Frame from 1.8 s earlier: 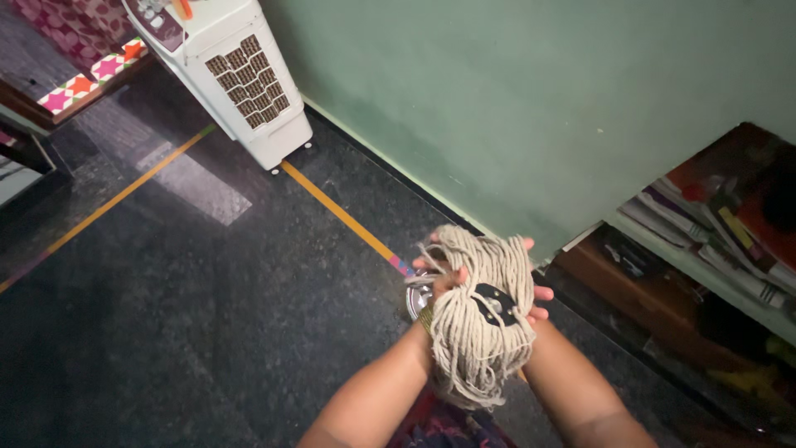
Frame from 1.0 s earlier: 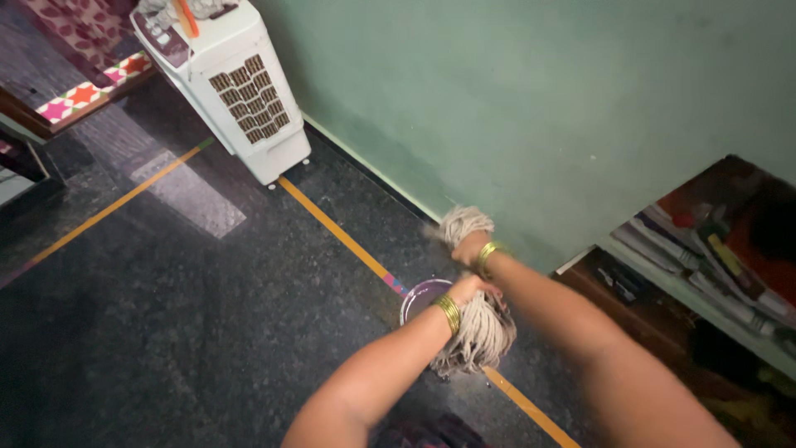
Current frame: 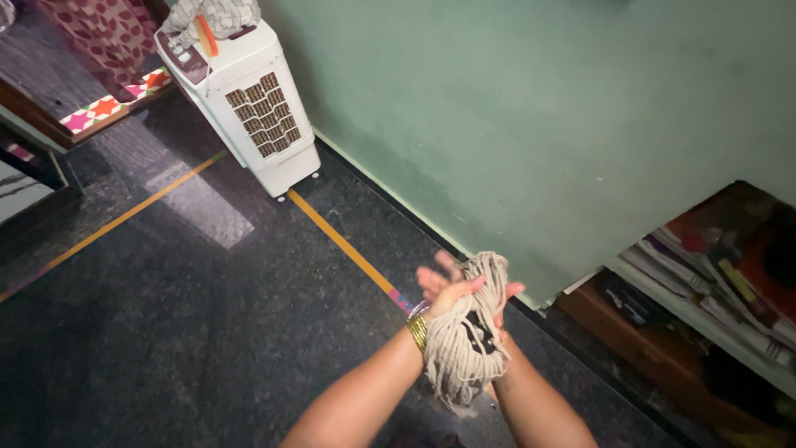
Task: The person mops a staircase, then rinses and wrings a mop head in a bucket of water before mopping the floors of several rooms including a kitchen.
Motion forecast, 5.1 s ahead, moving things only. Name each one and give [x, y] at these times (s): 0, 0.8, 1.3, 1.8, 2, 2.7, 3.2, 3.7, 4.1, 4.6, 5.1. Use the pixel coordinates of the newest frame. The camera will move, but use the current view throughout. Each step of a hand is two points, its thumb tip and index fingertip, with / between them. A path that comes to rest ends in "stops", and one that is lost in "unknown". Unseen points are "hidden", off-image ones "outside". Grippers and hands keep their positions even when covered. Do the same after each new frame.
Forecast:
string mop with red handle: [470, 339] [482, 336] [481, 350] [479, 356] [483, 362] [468, 322] [495, 298] [475, 313] [475, 339] [465, 322] [470, 327]
left hand: [481, 278]/[517, 294] [508, 315]/[512, 316] [500, 315]/[508, 320] [487, 317]/[494, 318] [454, 293]/[461, 291] [467, 269]/[502, 255] [490, 269]/[521, 258] [499, 277]/[498, 280] [492, 303]/[482, 287] [482, 284]/[487, 285] [488, 288]/[497, 286]
right hand: [518, 284]/[446, 261] [468, 261]/[461, 258] [446, 285]/[454, 276] [447, 293]/[461, 289] [444, 291]/[460, 289] [521, 234]/[481, 241] [545, 210]/[507, 170] [448, 240]/[452, 205] [448, 260]/[454, 250] [472, 245]/[455, 260] [463, 253]/[456, 205]

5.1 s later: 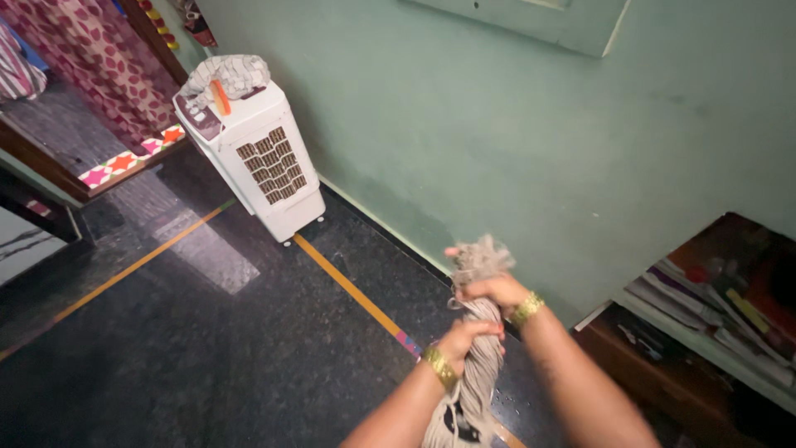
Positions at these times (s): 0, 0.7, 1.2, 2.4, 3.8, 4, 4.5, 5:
string mop with red handle: [478, 367] [484, 394] [484, 399] [459, 398] [470, 428] [469, 433] [460, 381] [421, 303]
left hand: [494, 325]/[502, 323] [502, 327]/[495, 325] [474, 327]/[510, 347] [471, 371]/[472, 372] [489, 387]/[483, 391] [483, 388]/[466, 384] [474, 330]/[435, 329] [447, 331]/[421, 322]
right hand: [466, 291]/[457, 244] [456, 310]/[460, 301] [524, 319]/[446, 292] [456, 338]/[461, 340] [458, 349]/[451, 348] [452, 347]/[453, 347] [474, 416]/[472, 396] [432, 313]/[425, 302]

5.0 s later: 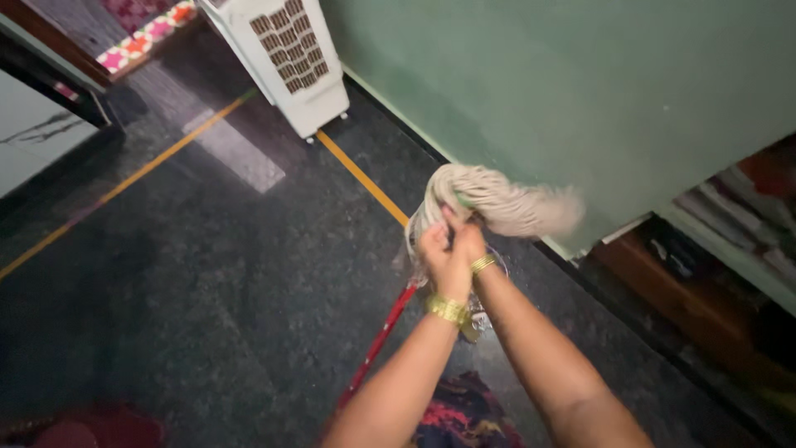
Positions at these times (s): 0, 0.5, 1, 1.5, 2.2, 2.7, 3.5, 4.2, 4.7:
string mop with red handle: [445, 199] [392, 213] [456, 184] [443, 189] [399, 198] [326, 175] [261, 225] [264, 217] [280, 283]
left hand: [470, 227]/[444, 218] [333, 209]/[350, 223] [438, 105]/[443, 140] [513, 78]/[474, 138] [375, 110]/[352, 149] outside outside outside outside
right hand: [456, 211]/[450, 201] [498, 151]/[471, 155] [504, 246]/[534, 228] [488, 212]/[484, 191] [438, 191]/[428, 184] [281, 45]/[283, 24] [208, 36]/[217, 38] [249, 48]/[256, 45] [253, 72]/[261, 66]

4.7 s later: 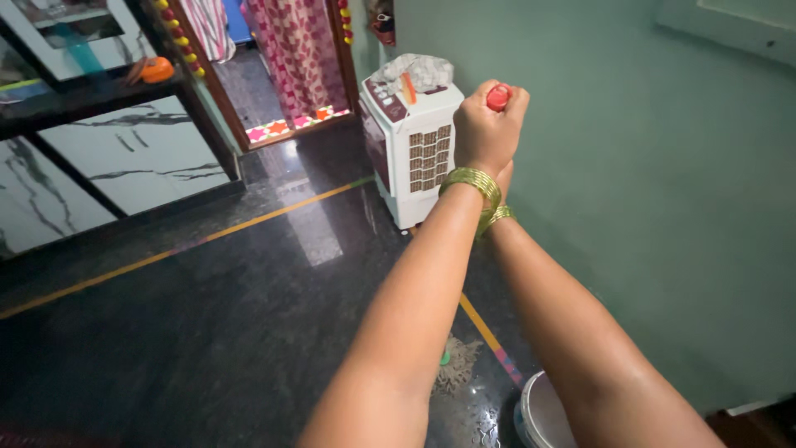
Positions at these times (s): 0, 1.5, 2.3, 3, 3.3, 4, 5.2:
string mop with red handle: [455, 358] [326, 169] [299, 135] [261, 73] [255, 62] [250, 37] outside
left hand: [515, 85]/[506, 98] [332, 50]/[320, 48] [297, 35]/[283, 16] outside outside outside outside
right hand: [456, 176]/[461, 173] [328, 127]/[335, 119] [298, 120]/[306, 121] [263, 41]/[268, 40] [263, 33]/[265, 29] [239, 13]/[243, 9] outside

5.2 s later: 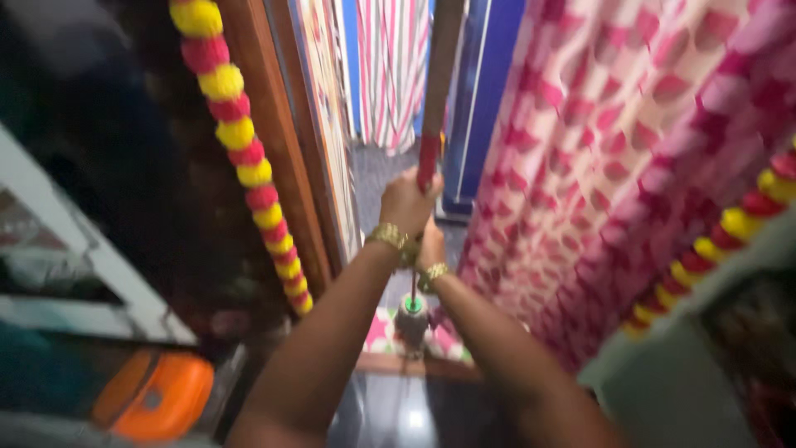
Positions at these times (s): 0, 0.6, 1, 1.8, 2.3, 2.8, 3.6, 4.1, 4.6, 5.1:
string mop with red handle: [420, 218] [424, 122] [415, 97] [408, 61] [386, 41] [382, 60] [364, 52] [346, 41] [335, 75] [294, 23]
left hand: [442, 175]/[432, 180] [431, 112]/[425, 115] [422, 86]/[418, 90] [417, 45]/[411, 52] [395, 18]/[389, 20] [381, 16]/[380, 23] outside/[354, 2] outside [341, 63]/[341, 65] [297, 3]/[296, 9]
right hand: [409, 222]/[410, 211] [410, 151]/[404, 150] [404, 126]/[403, 126] [404, 94]/[399, 92] [377, 61]/[376, 58] [366, 55]/[363, 53] [345, 35]/[345, 36] [341, 60]/[342, 59] [340, 102]/[341, 102] [293, 52]/[294, 53]

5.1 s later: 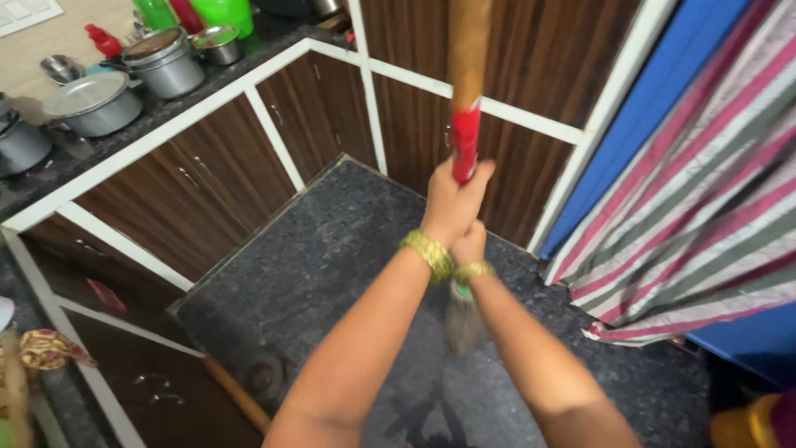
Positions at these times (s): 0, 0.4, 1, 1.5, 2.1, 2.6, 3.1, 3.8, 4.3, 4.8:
string mop with red handle: [464, 174] [384, 152] [356, 131] [327, 100] [285, 68] [274, 47] [275, 53] [270, 88] [220, 81] [255, 65]
left hand: [486, 164]/[477, 176] [404, 114]/[393, 119] [376, 82]/[375, 93] [340, 57]/[339, 69] [269, 21]/[266, 35] [254, 3]/[253, 15] [257, 6]/[252, 18] [253, 48]/[252, 54] [195, 24]/[197, 34] outside
right hand: [438, 221]/[444, 218] [368, 144]/[372, 141] [359, 133]/[362, 142] [332, 108]/[336, 116] [311, 71]/[310, 81] [280, 71]/[283, 65] [283, 87]/[290, 85] [270, 100]/[278, 105] [227, 100]/[228, 102] [267, 88]/[274, 91]

